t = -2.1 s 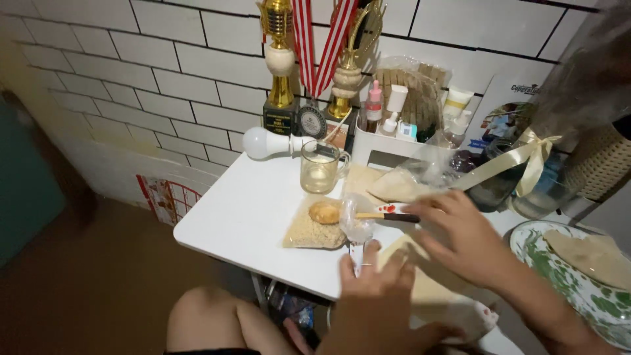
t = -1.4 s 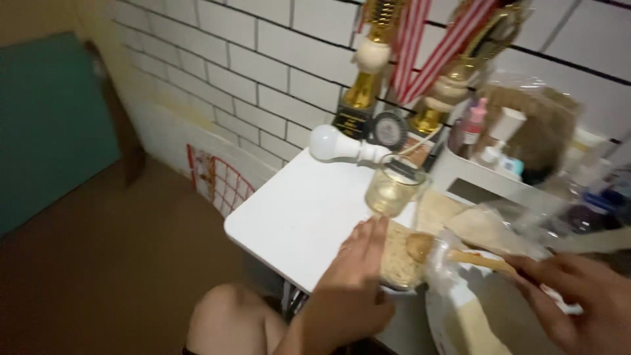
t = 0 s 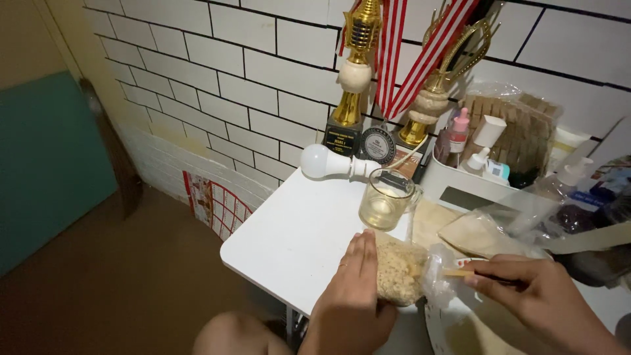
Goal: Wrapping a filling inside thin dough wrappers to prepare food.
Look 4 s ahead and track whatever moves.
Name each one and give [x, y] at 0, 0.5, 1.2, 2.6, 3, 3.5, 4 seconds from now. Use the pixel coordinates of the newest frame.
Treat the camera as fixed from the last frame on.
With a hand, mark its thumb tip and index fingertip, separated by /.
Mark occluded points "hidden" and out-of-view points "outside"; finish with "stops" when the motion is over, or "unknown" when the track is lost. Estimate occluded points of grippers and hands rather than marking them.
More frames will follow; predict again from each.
wooden spoon with dark handle: [461, 273] [459, 276] [483, 288] [473, 288] [480, 289] [498, 305] [495, 300]
clear plastic bag of crumbly filling: [402, 270] [402, 270] [398, 271] [365, 266] [423, 291] [381, 270] [381, 270]
left hand: [389, 306]/[363, 234] [392, 308]/[364, 232] [386, 312]/[361, 227] [457, 272]/[462, 238] [466, 256]/[462, 217] [286, 254]/[300, 262] [208, 286]/[227, 294]
right hand: [471, 282]/[469, 277] [493, 290]/[489, 282] [512, 304]/[511, 296] [485, 297]/[488, 286] [491, 300]/[494, 286] [530, 327]/[527, 315] [520, 317]/[522, 301]

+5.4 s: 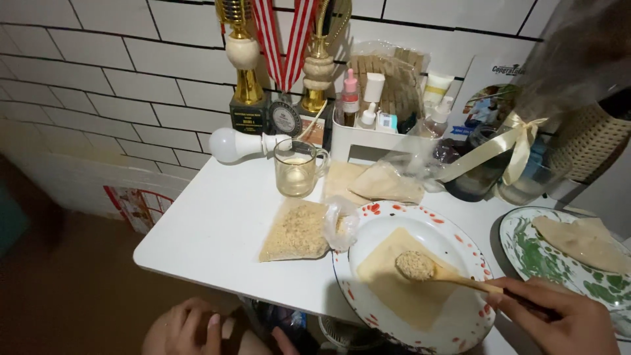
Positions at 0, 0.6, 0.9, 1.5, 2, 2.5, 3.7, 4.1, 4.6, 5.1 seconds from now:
wooden spoon with dark handle: [467, 282] [472, 279] [471, 284] [469, 282] [488, 281] hidden [363, 220] [399, 226] [465, 254] [472, 262]
right hand: [501, 304]/[498, 290] [505, 302]/[506, 287] [501, 315]/[503, 291] [528, 314]/[522, 307] [532, 320]/[525, 307] unknown

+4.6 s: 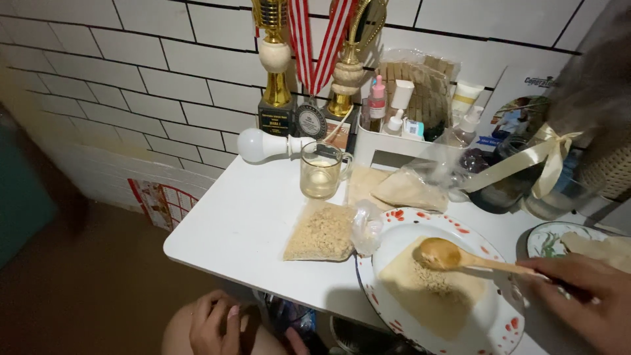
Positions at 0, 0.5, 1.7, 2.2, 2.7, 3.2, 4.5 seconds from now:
wooden spoon with dark handle: [490, 264] [498, 273] [426, 229] [420, 231] [440, 235] [498, 279] [372, 227]
left hand: [234, 307]/[235, 301] [234, 307]/[233, 302] [231, 309]/[232, 305] [231, 308]/[233, 304] [232, 306]/[233, 303] [233, 307]/[233, 301] [259, 317]/[254, 304]
right hand: [532, 280]/[529, 264] [540, 303]/[534, 291] [442, 236]/[442, 221] [438, 243]/[436, 224] [465, 248]/[468, 234] [538, 310]/[533, 296] [468, 240]/[463, 231]

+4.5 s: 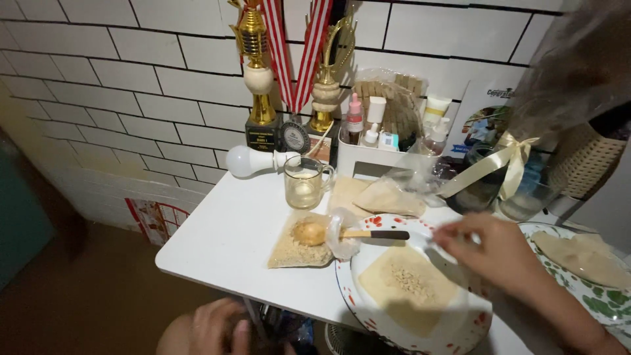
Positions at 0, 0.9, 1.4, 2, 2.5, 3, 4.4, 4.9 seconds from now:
left hand: [247, 321]/[242, 308] [373, 304]/[363, 286] [379, 293]/[371, 274] [384, 290]/[374, 275] [386, 295]/[379, 278] [402, 293]/[405, 295] [379, 287]/[377, 287] [388, 292]/[386, 285]
right hand: [437, 239]/[434, 231] [422, 253]/[399, 244] [418, 264]/[400, 259] [447, 277]/[433, 267] [464, 288]/[450, 279] [446, 295]/[449, 285] [402, 287]/[402, 281] [433, 283]/[428, 269]

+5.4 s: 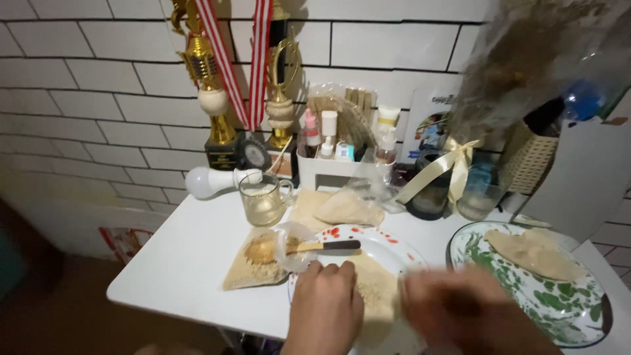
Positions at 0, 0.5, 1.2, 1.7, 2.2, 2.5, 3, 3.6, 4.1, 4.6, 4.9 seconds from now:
thin square dough wrapper: [375, 296] [375, 296] [375, 296] [375, 296] [340, 290] [343, 290] [345, 287] [358, 278] stops
left hand: [350, 291]/[347, 282] [336, 289]/[331, 283] [283, 296]/[285, 276] [285, 301]/[281, 287] [344, 331]/[345, 326] [334, 325]/[335, 321] [351, 308]/[341, 289] [351, 261]/[347, 263] [349, 315]/[335, 296] [364, 306]/[348, 269] [371, 301]/[351, 273]

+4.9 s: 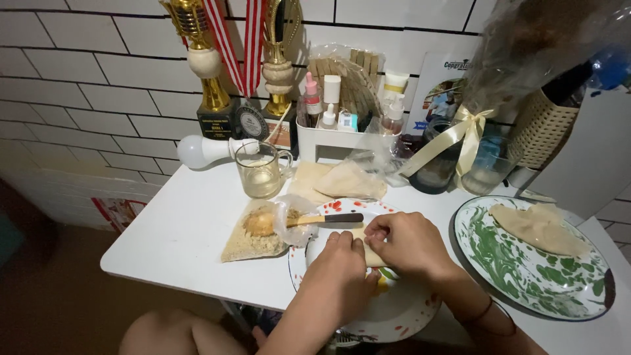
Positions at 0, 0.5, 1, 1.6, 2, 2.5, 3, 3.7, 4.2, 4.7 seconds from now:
thin square dough wrapper: [369, 250] [371, 249] [375, 247] [383, 259] [365, 257] stops
left hand: [378, 276]/[358, 247] [386, 281]/[365, 261] [396, 289]/[369, 264] [398, 291]/[363, 265] [375, 300]/[340, 276] [385, 294]/[342, 254] [371, 308]/[332, 258] [377, 304]/[337, 257] [396, 307]/[374, 255] [412, 312]/[376, 267]
right hand: [370, 242]/[370, 234] [390, 248]/[369, 234] [409, 272]/[379, 251] [404, 263]/[369, 250] [392, 250]/[370, 245] [380, 250]/[361, 241] [377, 254]/[353, 245] [390, 258]/[355, 246] [406, 287]/[384, 263] [423, 277]/[399, 270]

